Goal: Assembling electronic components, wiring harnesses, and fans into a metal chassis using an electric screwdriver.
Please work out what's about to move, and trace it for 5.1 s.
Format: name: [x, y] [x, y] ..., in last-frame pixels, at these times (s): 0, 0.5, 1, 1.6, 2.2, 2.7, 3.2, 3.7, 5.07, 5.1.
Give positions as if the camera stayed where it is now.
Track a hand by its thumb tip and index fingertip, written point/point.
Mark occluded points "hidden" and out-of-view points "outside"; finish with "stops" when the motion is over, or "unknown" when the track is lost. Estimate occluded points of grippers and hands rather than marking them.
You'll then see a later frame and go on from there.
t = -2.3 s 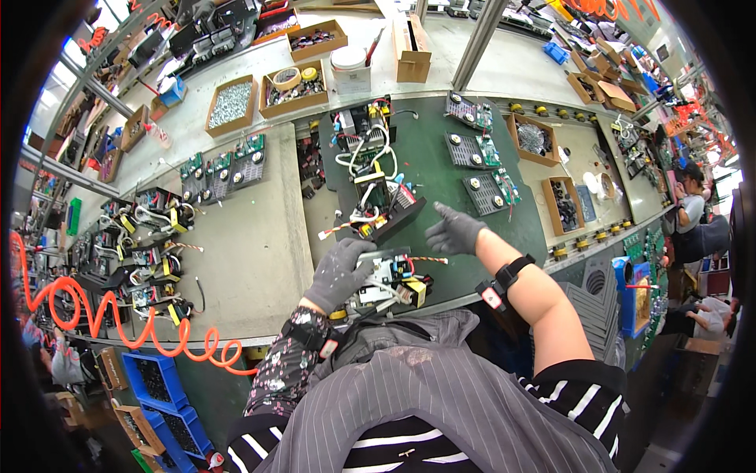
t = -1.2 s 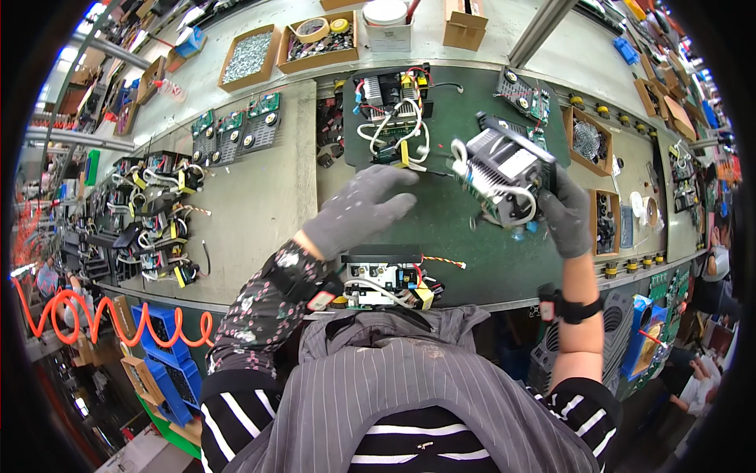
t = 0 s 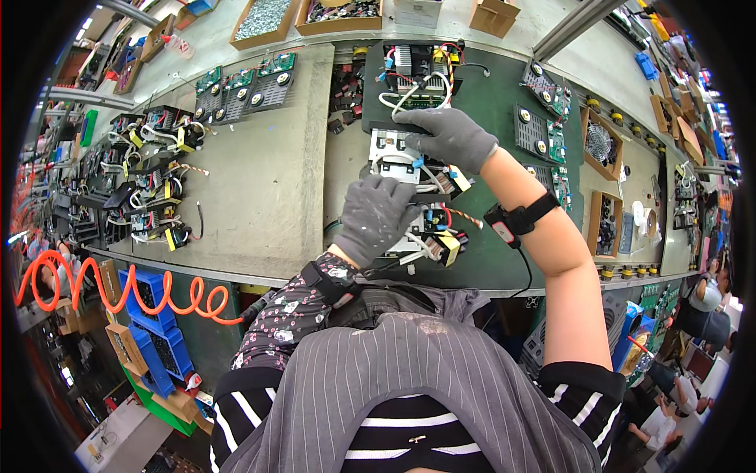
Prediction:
electronic assembly with heatsink and wires: [408, 166] [411, 165] [409, 165] [412, 165] [418, 166] [415, 165] [403, 170] [392, 174] [406, 158] [405, 156]
left hand: [421, 210]/[412, 194] [410, 123]/[405, 98] [411, 132]/[407, 125] [412, 131]/[407, 125] [406, 131]/[401, 125] [409, 131]/[404, 126] [411, 132]/[406, 127] [414, 132]/[405, 126] [409, 179]/[393, 109] [410, 178]/[393, 108]
right hand: [410, 139]/[402, 120] [436, 176]/[444, 166] [455, 134]/[453, 132] [453, 163]/[454, 150] [480, 144]/[478, 144] [455, 145]/[454, 142] [443, 147]/[442, 146] [446, 158]/[455, 154] [427, 159]/[438, 151] [423, 161]/[433, 152]

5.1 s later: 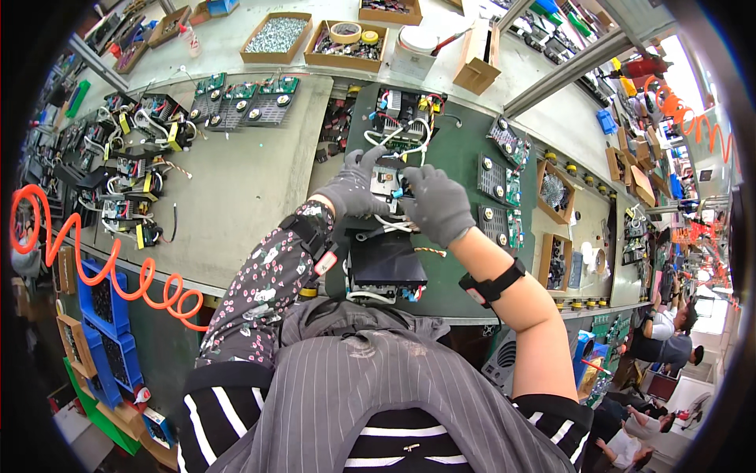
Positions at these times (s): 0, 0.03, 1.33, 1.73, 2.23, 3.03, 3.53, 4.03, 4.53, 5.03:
left hand: [382, 211]/[377, 146] [384, 210]/[377, 146] [396, 206]/[389, 146] [399, 206]/[390, 146] [399, 205]/[390, 148] [396, 204]/[389, 147] [388, 200]/[382, 145] [333, 258]/[336, 261] [333, 238]/[329, 234] [345, 114]/[340, 91]
right hand: [404, 193]/[414, 188] [400, 194]/[410, 188] [417, 176]/[421, 173] [428, 174]/[428, 174] [426, 191]/[427, 190] [416, 183]/[420, 191] [422, 286]/[423, 272] [406, 266]/[399, 269] [401, 266]/[398, 251] [436, 130]/[435, 130]

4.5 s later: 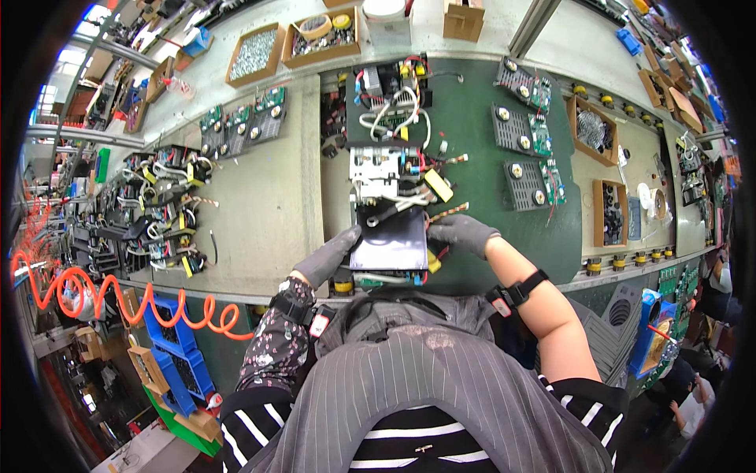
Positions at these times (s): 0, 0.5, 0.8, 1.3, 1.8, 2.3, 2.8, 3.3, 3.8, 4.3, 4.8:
left hand: [353, 230]/[355, 226] [334, 107]/[325, 86] [351, 105]/[349, 82] [362, 82]/[363, 72] [380, 66]/[378, 57] [397, 70]/[399, 60] [400, 74]/[405, 66] [401, 73]/[407, 63] [405, 75]/[407, 68] stops
right hand: [428, 245]/[427, 229] [430, 93]/[433, 94] [413, 83]/[429, 56] [431, 73]/[428, 68] [441, 88]/[447, 86] [438, 118]/[427, 129] [427, 131]/[438, 140] [427, 74]/[423, 67] [425, 80]/[428, 82] [428, 82]/[438, 85] [431, 90]/[437, 87]

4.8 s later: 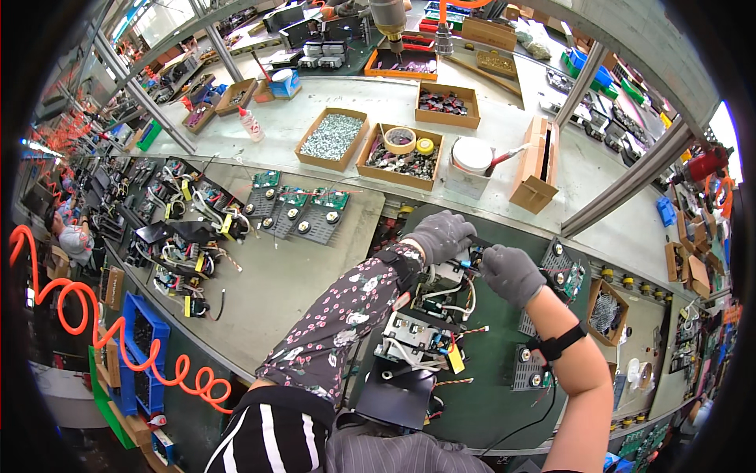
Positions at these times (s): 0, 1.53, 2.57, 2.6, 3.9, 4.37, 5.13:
electronic assembly with heatsink and wires: [449, 278] [440, 266] [449, 267] [448, 267] [463, 265] stops
left hand: [468, 243]/[470, 236] [432, 226]/[436, 220] [441, 228]/[444, 221] [443, 228]/[446, 221] unknown
right hand: [485, 266]/[490, 265] [461, 234]/[461, 227] [475, 246]/[477, 247] [478, 247]/[480, 247] [483, 245]/[497, 241] [493, 247]/[495, 251] [480, 248]/[491, 259]

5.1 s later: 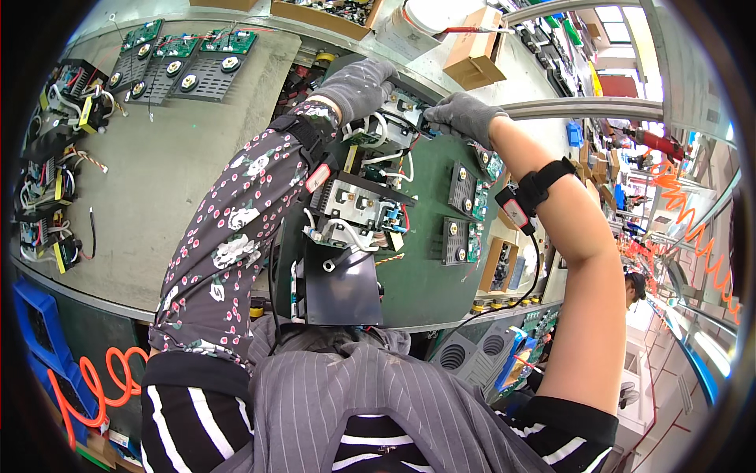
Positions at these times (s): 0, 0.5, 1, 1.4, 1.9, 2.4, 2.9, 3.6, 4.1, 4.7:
electronic assembly with heatsink and wires: [391, 131] [382, 125] [368, 107] stops
left hand: [390, 85]/[391, 77] [380, 82]/[383, 71] [268, 176]/[266, 148] [222, 308]/[219, 293] [129, 405]/[129, 402] unknown
right hand: [423, 112]/[436, 128] [441, 123]/[428, 121] [426, 174]/[425, 160] [398, 252]/[405, 254] [381, 246]/[384, 236] [325, 229]/[330, 221] [335, 233]/[340, 227] [346, 244]/[350, 240] [347, 243]/[351, 240] [374, 244]/[376, 244]

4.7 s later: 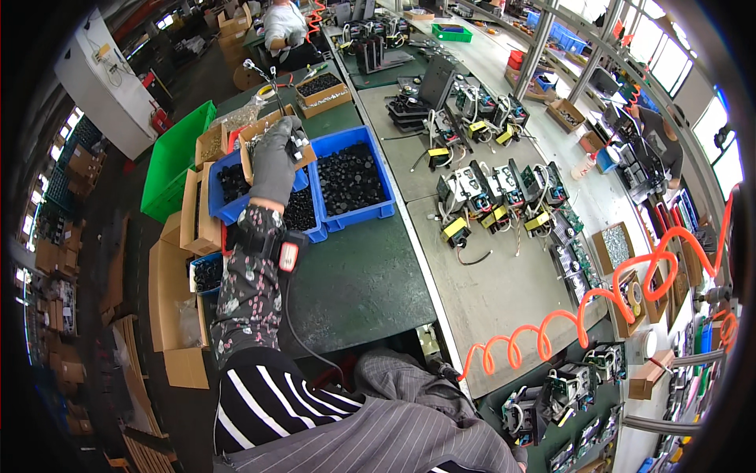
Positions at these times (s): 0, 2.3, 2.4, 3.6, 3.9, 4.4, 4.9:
thin black wires with white connectors: [275, 97] [237, 141] [237, 140] [231, 131] [236, 111] [237, 121] [228, 190]
left hand: [280, 123]/[293, 123] [241, 150]/[236, 156] [241, 151]/[236, 156] [247, 146]/[235, 151] [233, 134]/[236, 136] [235, 141]/[240, 143] [218, 220]/[228, 217]
right hand: [508, 443]/[507, 445] [501, 447]/[501, 444] [501, 447]/[502, 445] [502, 445]/[503, 444] [503, 446]/[504, 444] [505, 445]/[506, 443] [484, 445]/[483, 450]

